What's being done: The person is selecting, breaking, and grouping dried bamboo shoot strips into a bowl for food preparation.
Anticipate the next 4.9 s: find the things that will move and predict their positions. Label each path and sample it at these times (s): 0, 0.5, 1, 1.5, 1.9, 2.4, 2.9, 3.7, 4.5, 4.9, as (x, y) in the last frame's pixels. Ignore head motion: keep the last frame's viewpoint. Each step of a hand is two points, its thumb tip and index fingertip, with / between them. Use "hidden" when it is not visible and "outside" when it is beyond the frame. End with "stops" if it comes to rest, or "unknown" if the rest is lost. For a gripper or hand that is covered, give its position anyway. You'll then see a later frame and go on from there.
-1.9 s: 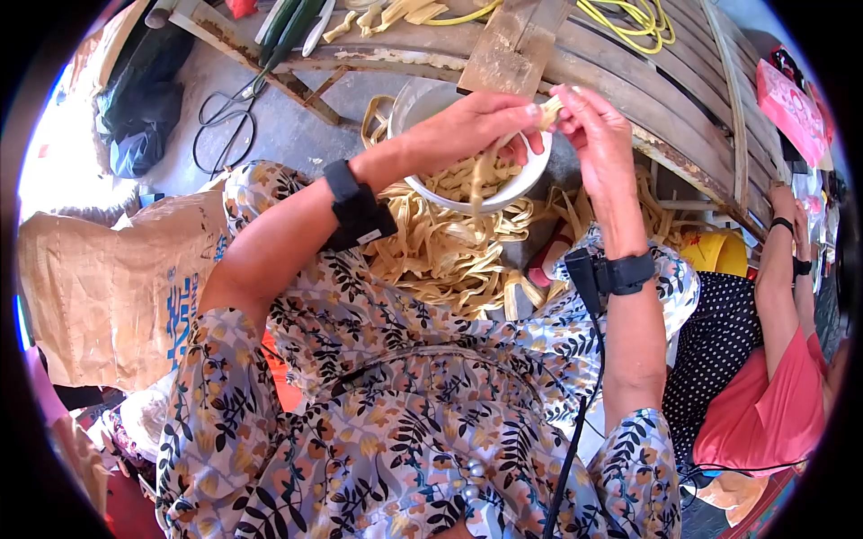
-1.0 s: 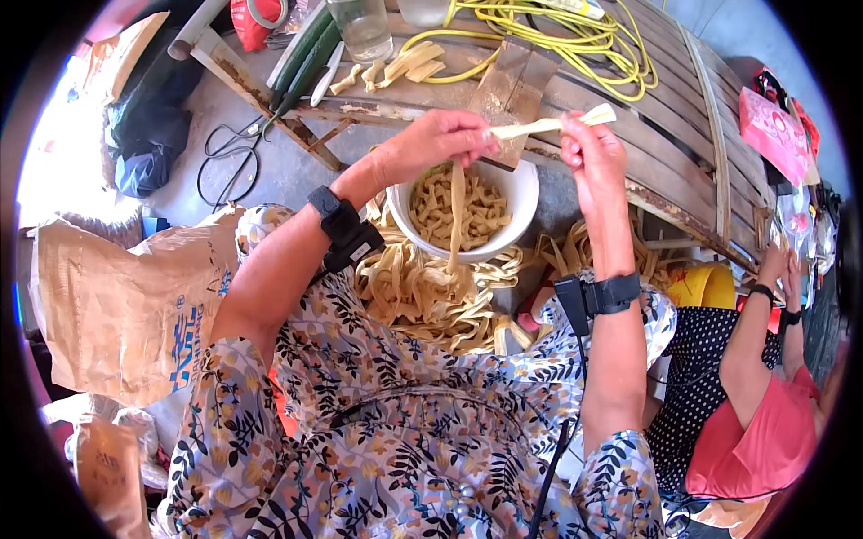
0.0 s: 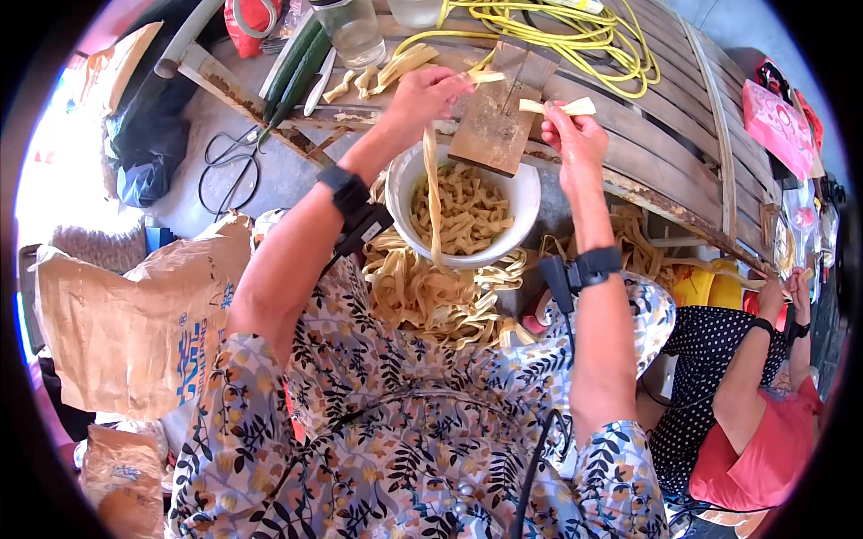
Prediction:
long pale yellow strip: (431, 162) (447, 213) (444, 259) (484, 216) (484, 227) (499, 186) (462, 234) (469, 237) (471, 231) (464, 230)
left hand: (464, 85)/(471, 90) (503, 167)/(512, 166) (507, 207)/(516, 194) (492, 198)/(486, 209) (504, 201)/(519, 228) (495, 171)/(495, 174) (501, 162)/(511, 183) (528, 188)/(532, 198) (518, 182)/(532, 186) (525, 177)/(521, 186)
right hand: (549, 107)/(549, 105) (532, 165)/(533, 152) (530, 173)/(523, 178) (500, 239)/(478, 250) (490, 208)/(484, 187) (498, 186)/(498, 188) (541, 168)/(538, 160) (544, 153)/(536, 153) (537, 152)/(531, 148) (532, 150)/(526, 150)

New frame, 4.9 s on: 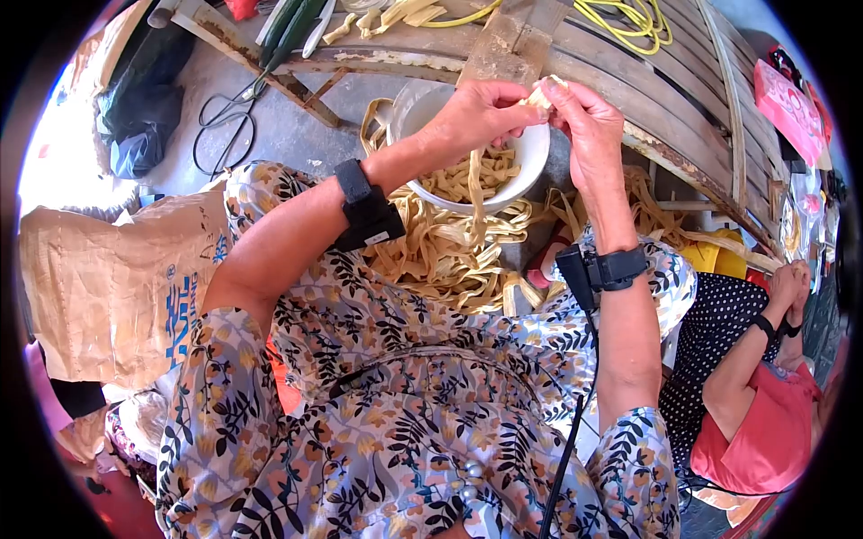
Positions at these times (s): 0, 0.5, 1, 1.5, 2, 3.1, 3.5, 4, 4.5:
long pale yellow strip: (476, 168) (480, 167) (464, 171) (455, 171) (450, 170) (457, 161) (466, 160) (476, 152) (463, 154)
left hand: (542, 114)/(537, 125) (530, 119)/(538, 128) (511, 123)/(514, 142) (503, 117)/(505, 138) (494, 107)/(492, 130) (513, 112)/(523, 124) (531, 104)/(529, 126) (513, 101)/(520, 116) (506, 111)/(512, 122)
right hand: (550, 85)/(543, 86) (576, 81)/(567, 80) (531, 107)/(533, 103) (534, 116)/(531, 107) (533, 106)/(519, 102) (547, 91)/(539, 93) (556, 84)/(547, 83) (555, 82)/(549, 84) (531, 97)/(531, 97)

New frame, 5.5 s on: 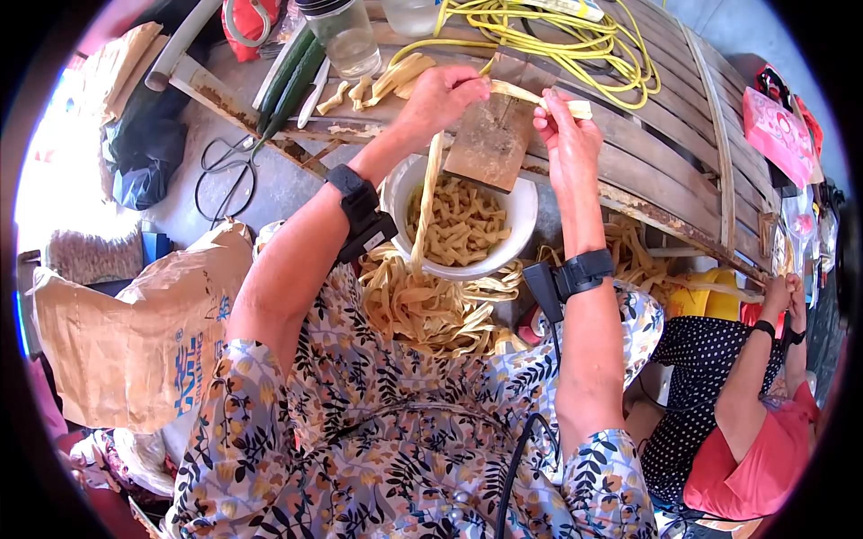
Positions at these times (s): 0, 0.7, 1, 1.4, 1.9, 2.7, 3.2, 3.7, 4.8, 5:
long pale yellow strip: (433, 164) (410, 212) (428, 232) (511, 224) (477, 239) (465, 237) (487, 198) (501, 194) (485, 216) (485, 212)
left hand: (486, 87)/(486, 97) (464, 154)/(470, 155) (483, 200)/(490, 193) (490, 223)/(496, 213) (478, 221)/(478, 233) (477, 221)/(494, 243) (476, 187)/(481, 197) (485, 193)/(491, 209) (468, 213)/(460, 233) (468, 209)/(460, 229)
right hand: (552, 95)/(550, 94) (507, 199)/(522, 178) (525, 191)/(523, 179) (528, 189)/(520, 187) (493, 267)/(471, 274) (468, 230)/(465, 203) (484, 201)/(489, 196) (516, 186)/(513, 179) (510, 192)/(501, 196) (525, 181)/(511, 194)

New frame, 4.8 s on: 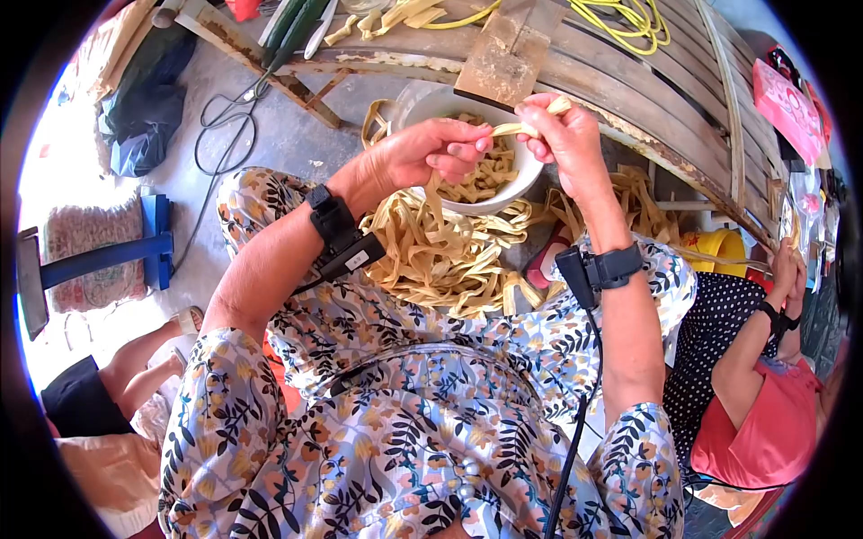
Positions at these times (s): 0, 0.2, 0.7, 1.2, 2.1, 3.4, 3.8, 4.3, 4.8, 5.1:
long pale yellow strip: (502, 131) (502, 126) (498, 114) (439, 85) (448, 113) (436, 164) (495, 153) (536, 84) (459, 177) (449, 190)
left hand: (484, 127)/(476, 147) (484, 123)/(475, 143) (479, 113)/(473, 135) (502, 14)/(500, 30) (479, 45)/(507, 60) (493, 119)/(493, 135) (517, 120)/(542, 154) (522, 121)/(533, 100) (501, 96)/(492, 113) (511, 116)/(490, 97)
right hand: (528, 106)/(519, 113) (545, 96)/(529, 111) (531, 114)/(523, 105) (561, 20)/(557, 20) (505, 134)/(505, 110) (535, 142)/(496, 146) (524, 112)/(523, 84) (532, 72)/(536, 46) (526, 102)/(522, 106) (510, 116)/(504, 98)

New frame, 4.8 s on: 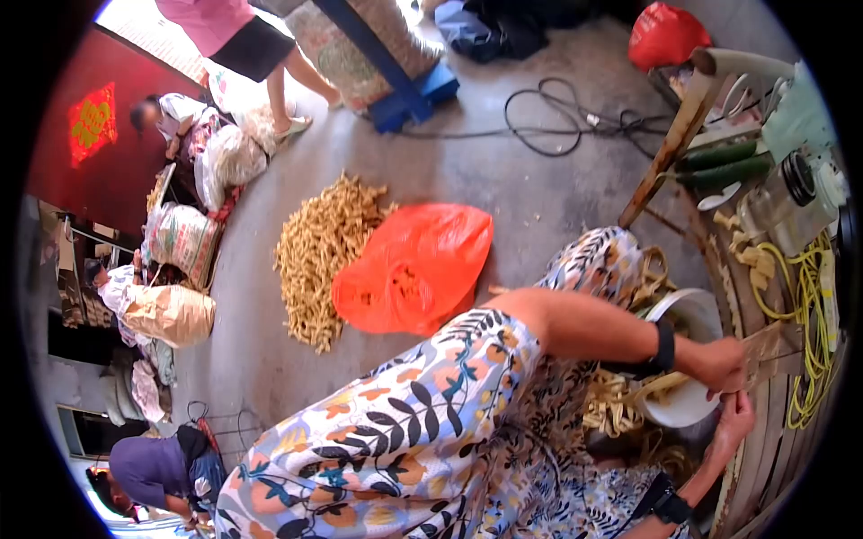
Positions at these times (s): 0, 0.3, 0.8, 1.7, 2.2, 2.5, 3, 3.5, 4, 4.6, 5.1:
long pale yellow strip: (667, 383) (659, 384) (736, 402) (721, 388) (738, 389) (689, 391) (678, 378) (736, 390) (697, 362) (723, 340) (716, 335)
left hand: (736, 386)/(723, 385) (725, 397)/(730, 374) (728, 402)/(721, 404) (719, 405)/(717, 397) (737, 394)/(729, 395) (749, 398)/(735, 410) (732, 399)/(719, 405) (724, 387)/(721, 392) (767, 373)/(762, 368) (791, 344)/(787, 339) (787, 324)/(780, 331)
right hand: (731, 389)/(726, 388) (722, 392)/(731, 380) (754, 419)/(759, 405) (741, 395)/(732, 389) (743, 390)/(740, 384) (764, 393)/(759, 387) (741, 391)/(742, 385) (755, 400)/(753, 392) (777, 399)/(775, 396) (797, 380)/(793, 379) (784, 392)/(780, 385)

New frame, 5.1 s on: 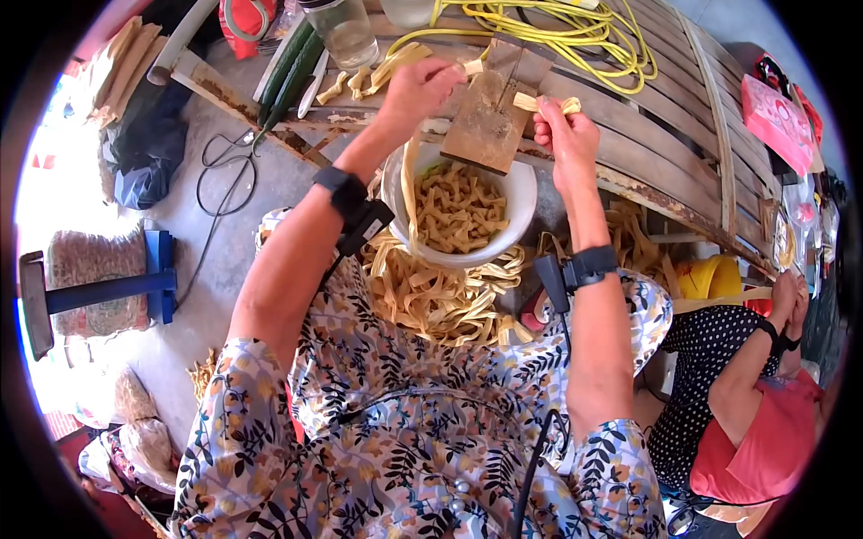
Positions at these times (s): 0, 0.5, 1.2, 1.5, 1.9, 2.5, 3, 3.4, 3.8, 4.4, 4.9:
long pale yellow strip: (410, 168) (407, 201) (507, 193) (480, 218) (473, 197) (485, 193) (493, 165) (474, 190) (477, 176) (411, 228) (390, 235)
small knotted pale yellow piece: (546, 105) (478, 201) hidden hidden hidden hidden hidden hidden hidden hidden hidden
left hand: (459, 73)/(466, 84) (471, 141)/(480, 140) (481, 200)/(490, 190) (459, 198)/(464, 192) (464, 169)/(469, 188) (494, 177)/(501, 182) (492, 174)/(485, 171) (480, 164)/(490, 184) (461, 187)/(473, 201) (451, 191)/(455, 203) (421, 185)/(431, 195)
right hand: (545, 100)/(538, 102) (506, 195)/(513, 175) (511, 180)/(506, 188) (482, 236)/(480, 236) (485, 253)/(460, 239) (486, 187)/(496, 155) (489, 180)/(495, 170) (491, 189)/(491, 180) (520, 158)/(513, 151) (503, 160)/(500, 149) (481, 161)/(475, 155)

